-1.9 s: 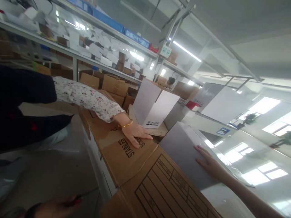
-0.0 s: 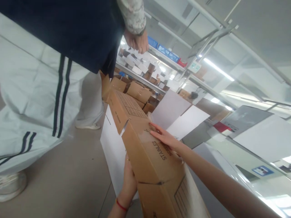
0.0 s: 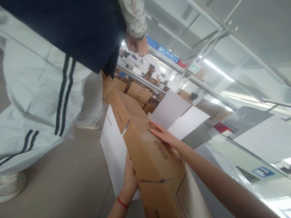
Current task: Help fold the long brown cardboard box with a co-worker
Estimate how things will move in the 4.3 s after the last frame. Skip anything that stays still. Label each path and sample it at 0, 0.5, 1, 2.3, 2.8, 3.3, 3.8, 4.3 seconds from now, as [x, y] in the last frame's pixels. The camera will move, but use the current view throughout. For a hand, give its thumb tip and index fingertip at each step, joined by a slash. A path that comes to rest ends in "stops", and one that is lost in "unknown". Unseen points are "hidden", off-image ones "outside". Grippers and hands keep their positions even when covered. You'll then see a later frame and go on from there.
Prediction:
long brown printed cardboard box: [149, 145] [150, 141] [147, 145] [151, 141] [150, 142] [137, 146] [136, 142] [141, 141]
left hand: [142, 159]/[142, 150] [147, 153]/[147, 146] [136, 152]/[135, 150] [153, 161]/[159, 148] [146, 161]/[146, 149] [123, 164]/[126, 161] [128, 158]/[129, 155] unknown
right hand: [150, 129]/[150, 122] [149, 125]/[151, 117] [148, 131]/[150, 120] [154, 129]/[156, 118] [152, 129]/[153, 119] [143, 130]/[146, 120] [140, 132]/[145, 121] [144, 130]/[148, 121]

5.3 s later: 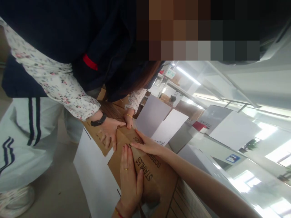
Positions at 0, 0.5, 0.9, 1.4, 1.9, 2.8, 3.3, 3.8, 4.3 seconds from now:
long brown printed cardboard box: [132, 151] [133, 145] [135, 144] [137, 133] [147, 134] [142, 132] [137, 135] [134, 134] [137, 139]
left hand: [139, 166]/[129, 150] [142, 162]/[133, 146] [143, 160]/[135, 145] [144, 152]/[139, 136] [152, 134]/[135, 131] [146, 130]/[138, 139] [138, 132]/[127, 145] unknown
right hand: [130, 144]/[136, 129] [133, 140]/[139, 127] [135, 140]/[141, 128] [138, 136]/[143, 129] [149, 136]/[150, 136] [149, 137]/[147, 140] [147, 135]/[145, 138] [144, 139]/[140, 137] [145, 139]/[142, 142]

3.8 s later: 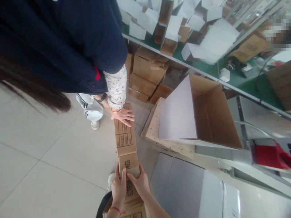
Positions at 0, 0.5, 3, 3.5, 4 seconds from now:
long brown printed cardboard box: [127, 160] [130, 164] [116, 167] [121, 161] [118, 163]
right hand: [128, 176]/[134, 161] [130, 175]/[133, 166] [115, 184]/[134, 169] [119, 182]/[136, 167] [117, 182]/[136, 166]

